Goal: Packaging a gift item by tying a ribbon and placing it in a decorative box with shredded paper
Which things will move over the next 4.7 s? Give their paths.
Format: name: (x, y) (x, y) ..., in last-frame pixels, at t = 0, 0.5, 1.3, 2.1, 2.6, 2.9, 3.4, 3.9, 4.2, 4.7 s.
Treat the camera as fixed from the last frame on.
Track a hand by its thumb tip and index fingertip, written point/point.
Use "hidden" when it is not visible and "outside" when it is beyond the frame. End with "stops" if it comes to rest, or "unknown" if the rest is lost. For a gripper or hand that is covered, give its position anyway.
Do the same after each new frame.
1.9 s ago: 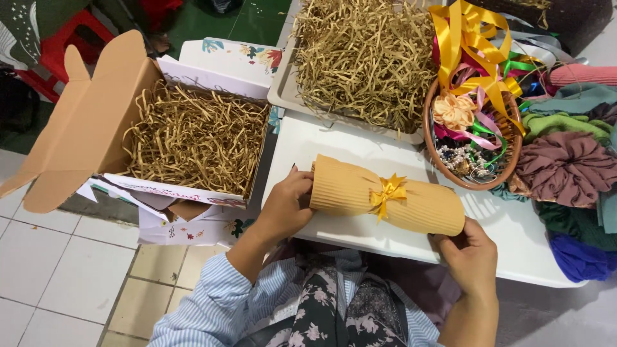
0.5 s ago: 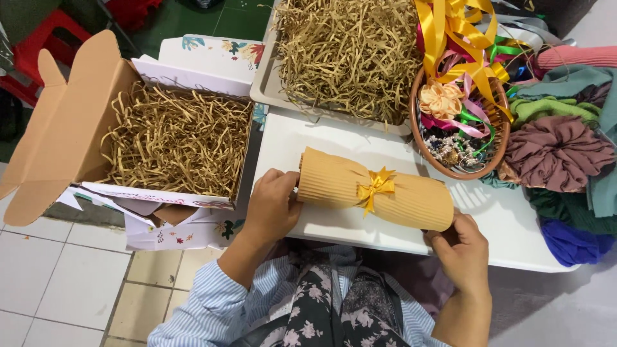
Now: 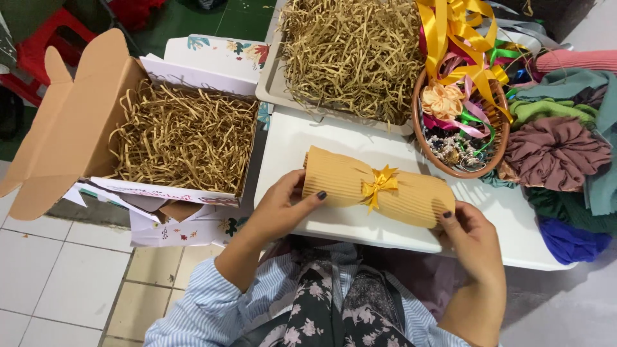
rolled yellow fabric with bow: (379, 188) (381, 188) (381, 188) (370, 186) (370, 184) (374, 187) (379, 189) (516, 237) (565, 234) (360, 175)
cardboard gift box with shredded paper: (178, 137) (178, 137) (178, 137) (175, 133) (171, 137) (165, 138) (139, 120) (294, 172) (321, 190) (345, 199)
left hand: (321, 197)/(318, 176) (314, 187)/(296, 157) (256, 221)/(250, 195) (193, 188)/(174, 193) (189, 184)/(177, 186) (178, 188)/(166, 189) (156, 197)/(133, 195) (244, 235)/(245, 207) (286, 256)/(269, 227) (308, 276)/(303, 248)
right hand: (445, 211)/(440, 207) (450, 205)/(475, 187) (448, 173)/(450, 167) (371, 217)/(366, 161) (373, 212)/(365, 161) (374, 213)/(366, 163) (383, 213)/(373, 164) (515, 266)/(520, 194) (554, 273)/(571, 193) (368, 186)/(349, 147)

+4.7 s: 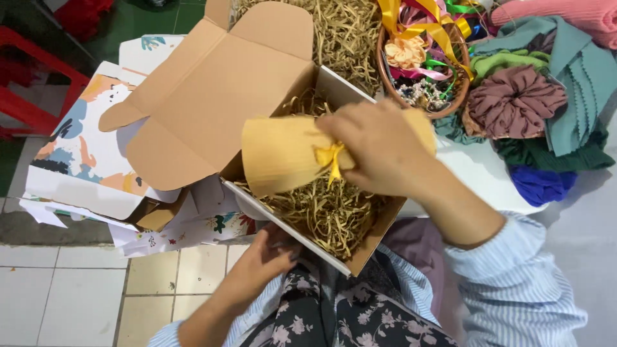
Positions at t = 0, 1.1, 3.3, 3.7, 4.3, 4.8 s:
rolled yellow fabric with bow: (331, 151) (332, 170) (338, 167) (334, 165) (335, 162) (332, 168)
cardboard gift box with shredded paper: (323, 178) (333, 169) stops
left hand: (296, 258)/(289, 232) (282, 195)/(289, 140) (295, 202)/(309, 140) (292, 189)/(306, 134) (292, 178)/(311, 134) (274, 185)/(295, 148)
right hand: (341, 161)/(315, 125) (387, 186)/(360, 130) unknown

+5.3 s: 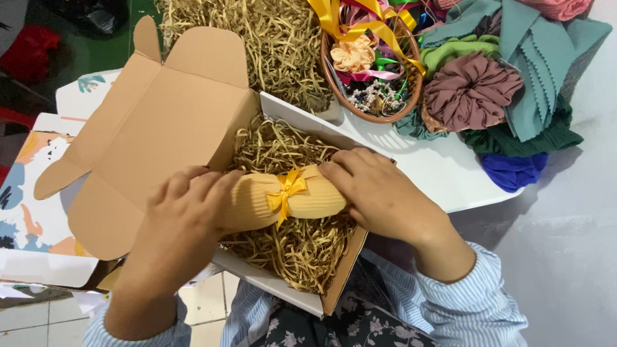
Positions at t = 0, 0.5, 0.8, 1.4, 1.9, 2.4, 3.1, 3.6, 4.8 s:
white card with heart brooch: hidden hidden hidden hidden hidden hidden hidden (351, 75) (335, 178)
left hand: (207, 221)/(236, 174) (252, 254)/(249, 196) (240, 233)/(246, 191) (238, 242)/(238, 190) (225, 231)/(212, 189) (222, 224)/(208, 183) (231, 219)/(220, 177) (230, 220)/(221, 179) (265, 221)/(266, 185)
right hand: (349, 209)/(322, 168) (337, 243)/(330, 190) (342, 232)/(334, 194) (351, 220)/(350, 199) (360, 218)/(356, 196) (411, 163)/(408, 155) (344, 84)/(345, 81) (367, 65)/(366, 65) (347, 180)/(341, 153)

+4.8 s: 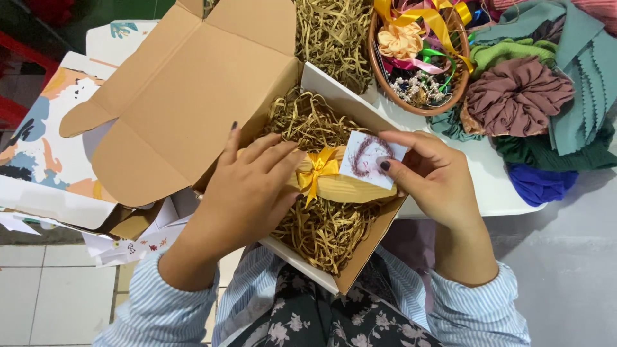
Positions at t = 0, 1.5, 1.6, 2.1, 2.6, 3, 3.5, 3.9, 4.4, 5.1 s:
white card with heart brooch: (372, 160) (347, 169) (349, 167) (378, 158) (369, 167) (363, 165) (359, 169) (353, 165) (349, 174) (340, 174)
left hand: (295, 191)/(301, 156) (324, 178)/(318, 179) (328, 180)/(322, 178) (311, 165)/(319, 155) (322, 177)/(310, 170) (316, 175)/(310, 173) stops
right hand: (384, 164)/(383, 135) (356, 175)/(363, 139) (360, 172)/(368, 141) (390, 154)/(388, 134) (382, 162)/(377, 145) (377, 162)/(372, 144) (371, 166)/(364, 148) (364, 164)/(357, 145) (363, 171)/(357, 153) (353, 170)/(344, 152)

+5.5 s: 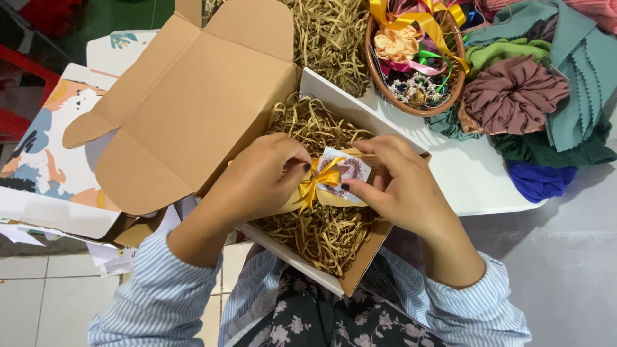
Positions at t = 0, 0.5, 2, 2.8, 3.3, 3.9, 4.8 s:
left hand: (301, 168)/(306, 167) (281, 191)/(284, 173) (244, 181)/(247, 158) (244, 188)/(241, 168) (303, 269)/(310, 258) (295, 275)/(324, 249) (298, 251)/(283, 250)
right hand: (350, 183)/(357, 143) (352, 206)/(358, 151) (332, 335)/(320, 266) (342, 312)/(322, 261) (353, 260)/(334, 242) (350, 257)/(339, 242) (422, 170)/(416, 171)

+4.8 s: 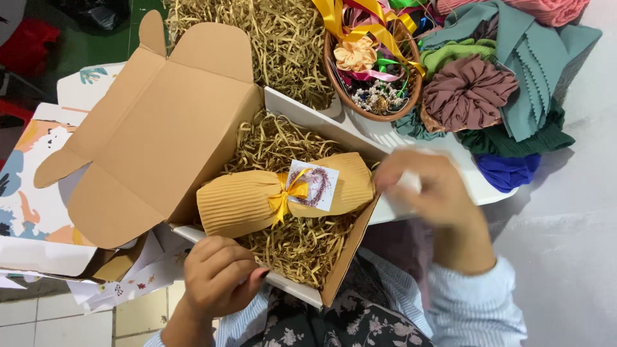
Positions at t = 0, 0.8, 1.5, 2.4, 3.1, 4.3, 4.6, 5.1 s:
peach fabric flower: (355, 55) (350, 55) (350, 63) (273, 144) (265, 146) (274, 147) stops
small silver beaded brooch: hidden hidden hidden hidden hidden (377, 98) (380, 120) hidden
left hand: (269, 269)/(255, 270) (263, 266)/(256, 266) (230, 187)/(238, 165) (246, 192)/(252, 187) (246, 193)/(252, 183) (251, 192)/(257, 183) stops
right hand: (383, 176)/(378, 178) (369, 55)/(366, 57) (365, 62)/(366, 55) (291, 133)/(277, 129) (279, 141)/(276, 140) (388, 97)/(378, 93) (394, 121)/(383, 111) (329, 260)/(300, 255)

